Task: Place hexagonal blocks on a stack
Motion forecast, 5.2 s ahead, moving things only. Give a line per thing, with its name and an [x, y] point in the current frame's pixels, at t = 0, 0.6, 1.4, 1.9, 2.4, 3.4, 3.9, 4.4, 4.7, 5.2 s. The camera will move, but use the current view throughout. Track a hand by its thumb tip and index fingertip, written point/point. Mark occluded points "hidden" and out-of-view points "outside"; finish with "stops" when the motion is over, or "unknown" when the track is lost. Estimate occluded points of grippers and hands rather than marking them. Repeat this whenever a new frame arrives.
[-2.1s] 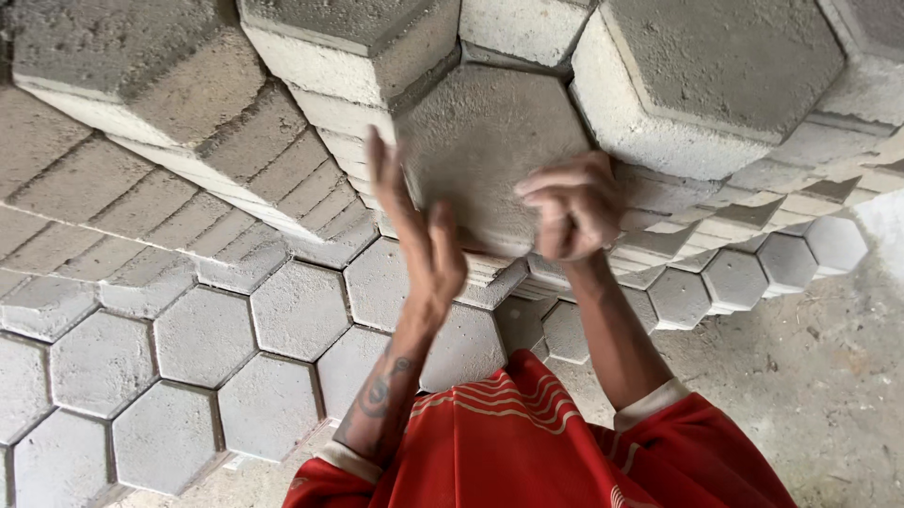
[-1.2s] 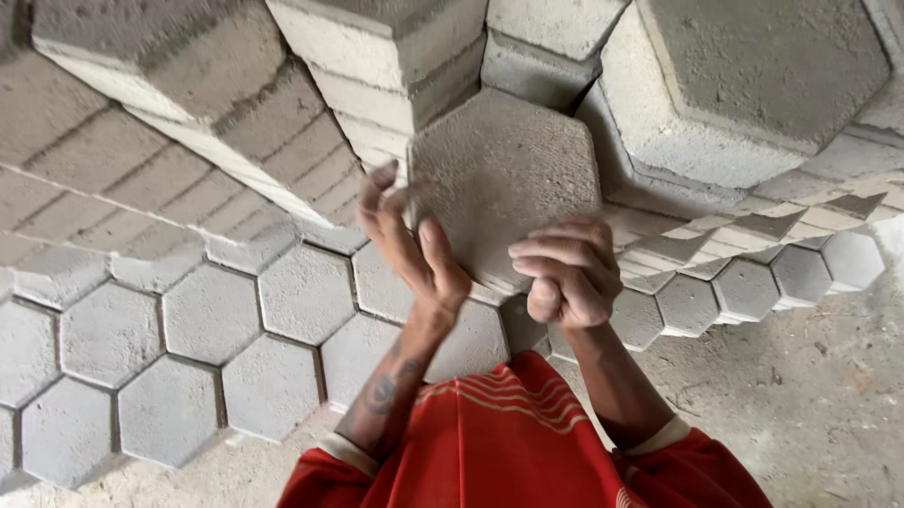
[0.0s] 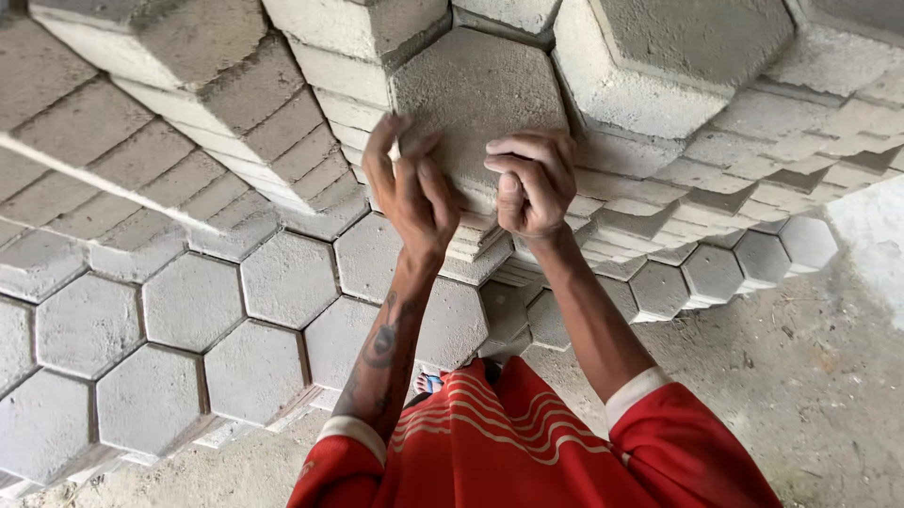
hexagonal concrete block: [477, 116] [479, 110] hidden hidden hidden hidden hidden [513, 118] [513, 118] hidden
hexagonal concrete block: hidden hidden [502, 318] [502, 318] [500, 305] [500, 337] [541, 381] [620, 383] [652, 288] [577, 179]
left hand: [421, 164]/[437, 141] [452, 184]/[457, 169] [465, 364]/[467, 338] [511, 434]/[512, 424] [480, 380]/[479, 381] [480, 357]/[485, 367] [507, 422]/[513, 412] [545, 405]/[505, 363] [485, 258]/[448, 223] [437, 155]/[400, 141]
right hand: [504, 179]/[484, 162] [525, 178]/[488, 151] [552, 331]/[533, 323] [562, 372]/[564, 368] [514, 311]/[520, 314] [504, 318]/[515, 322] [601, 376]/[582, 372] [661, 367]/[638, 310] [673, 298]/[676, 199] [590, 250]/[686, 145]

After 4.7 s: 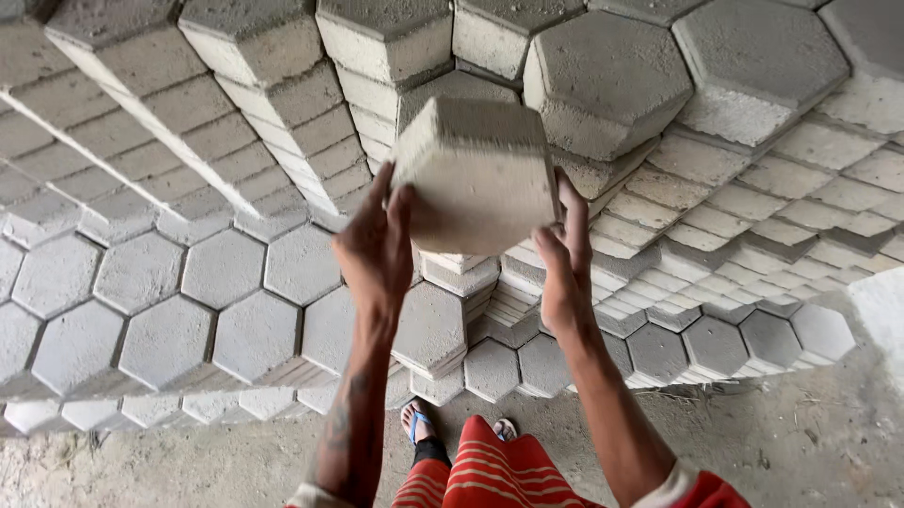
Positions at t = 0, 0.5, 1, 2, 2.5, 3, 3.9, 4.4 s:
hexagonal concrete block: [473, 176] [442, 112] [428, 57] [446, 50] [426, 65] [419, 79] [424, 39] [425, 57]
left hand: [409, 190]/[394, 170] [395, 125]/[379, 120] [418, 165]/[382, 102] [388, 45]/[342, 36] [391, 134]/[379, 95] [379, 128]/[359, 72] [419, 139]/[381, 84] [398, 131]/[382, 88]
right hand: [536, 232]/[553, 169] [480, 191]/[567, 136] [446, 177]/[514, 139] [449, 145]/[517, 112] [494, 169]/[539, 125] [431, 210]/[494, 140] [437, 150]/[489, 112] [444, 155]/[497, 121]

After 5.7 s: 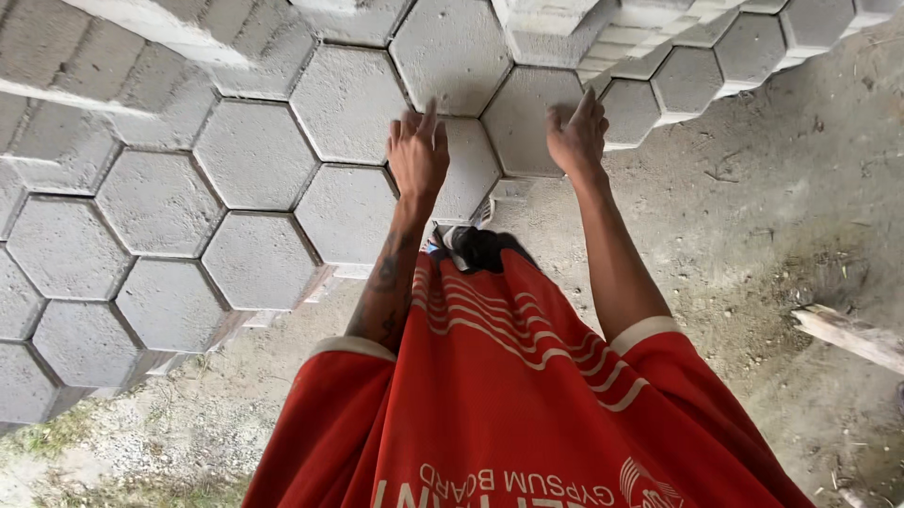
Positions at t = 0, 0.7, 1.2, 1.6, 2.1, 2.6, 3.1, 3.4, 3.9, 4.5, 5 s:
hexagonal concrete block: [537, 121] [534, 124] [537, 120] [537, 120] [547, 134] [557, 151] [607, 148] [655, 166] [554, 108] [432, 44] [436, 45]
left hand: [441, 125]/[432, 97] [504, 87]/[478, 26] [478, 55]/[453, 8] [472, 50]/[458, 4] [495, 103]/[511, 82] [545, 105]/[535, 86] [597, 96]/[591, 118] [606, 113]/[579, 128] [508, 78]/[505, 54] [380, 12]/[372, 9] [392, 40]/[385, 60]
right hand: [551, 109]/[595, 87] [562, 106]/[598, 87] [573, 90]/[593, 79] [570, 101]/[595, 81] [606, 118]/[589, 143] [604, 167]/[601, 164] [689, 186]/[657, 173] [726, 252]/[710, 217] [630, 132]/[617, 125] outside/[494, 16] [460, 47]/[474, 75]

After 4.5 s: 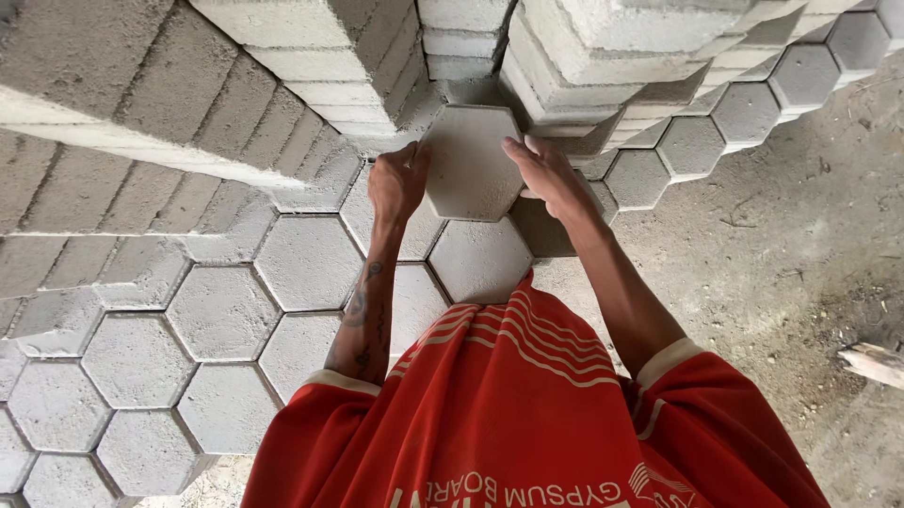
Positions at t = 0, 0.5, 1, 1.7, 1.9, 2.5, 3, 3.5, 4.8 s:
hexagonal concrete block: [470, 162] [472, 159] [464, 122] [460, 123] [462, 122] [462, 120] [461, 129] stops
hexagonal concrete block: [541, 229] [541, 229] [541, 229] [541, 229] [541, 229] [541, 229] [553, 215] [576, 233] [546, 208]
left hand: [432, 150]/[422, 145] [438, 166]/[431, 179] [420, 139]/[417, 136] [418, 147]/[421, 147] [415, 136]/[426, 157] [445, 154]/[414, 140] [522, 223]/[525, 215] [562, 204]/[555, 190] [516, 183]/[497, 173]
right hand: [501, 135]/[527, 141] [500, 168]/[510, 184] [499, 130]/[502, 146] [499, 133]/[501, 154] [497, 134]/[494, 153] [511, 152]/[517, 150] [584, 193]/[594, 190] [614, 250]/[618, 245] [598, 214]/[608, 202]

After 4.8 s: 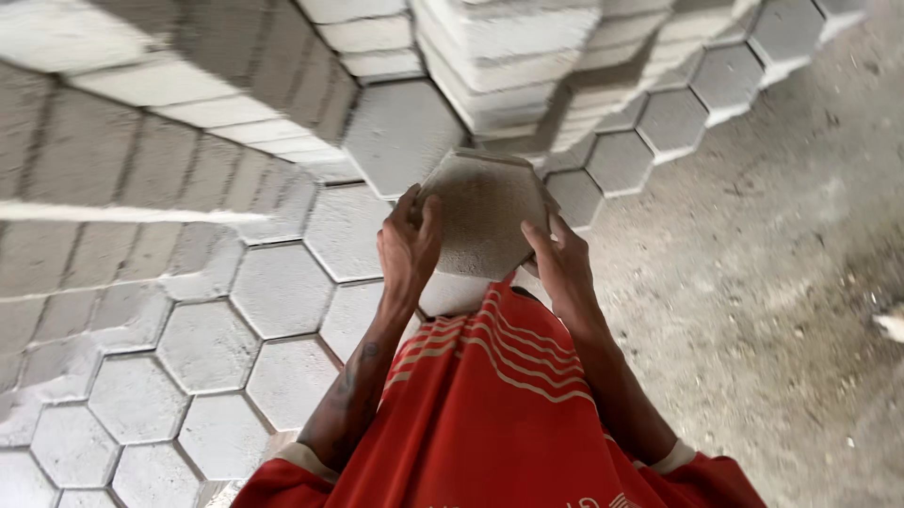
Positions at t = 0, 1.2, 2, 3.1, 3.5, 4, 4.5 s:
hexagonal concrete block: [482, 214] [395, 128] [388, 121] hidden hidden hidden hidden
hexagonal concrete block: hidden [504, 228] [504, 228] [504, 228] [504, 228] [525, 231] [535, 237]
left hand: [434, 197]/[424, 188] [349, 162]/[367, 176] [338, 151]/[358, 156] [468, 336]/[477, 327] [490, 313]/[497, 306] [525, 264]/[518, 263] [524, 263]/[524, 272]
right hand: [521, 218]/[541, 202] [462, 153]/[472, 160] [449, 141]/[458, 143] [546, 294]/[537, 284] [563, 211]/[568, 205] [546, 228]/[561, 230] [556, 218]/[557, 203]

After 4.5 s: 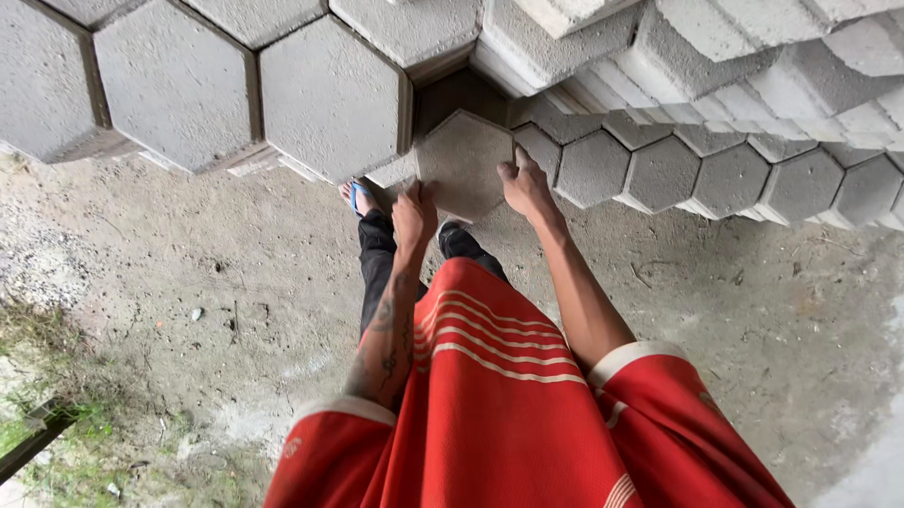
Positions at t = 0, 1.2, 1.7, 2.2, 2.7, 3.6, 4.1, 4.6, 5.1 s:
hexagonal concrete block: [465, 165] [462, 189] [410, 179] outside outside outside outside hidden hidden
left hand: [434, 181]/[428, 191] [426, 193]/[419, 175] [322, 173]/[323, 130] outside outside outside outside [428, 199]/[440, 196] [433, 180]/[434, 173]
right hand: [501, 165]/[517, 152] [504, 173]/[513, 169] [504, 200]/[528, 164] outside [295, 3]/outside outside [448, 11]/outside [505, 183]/[509, 176] [485, 123]/[492, 124]

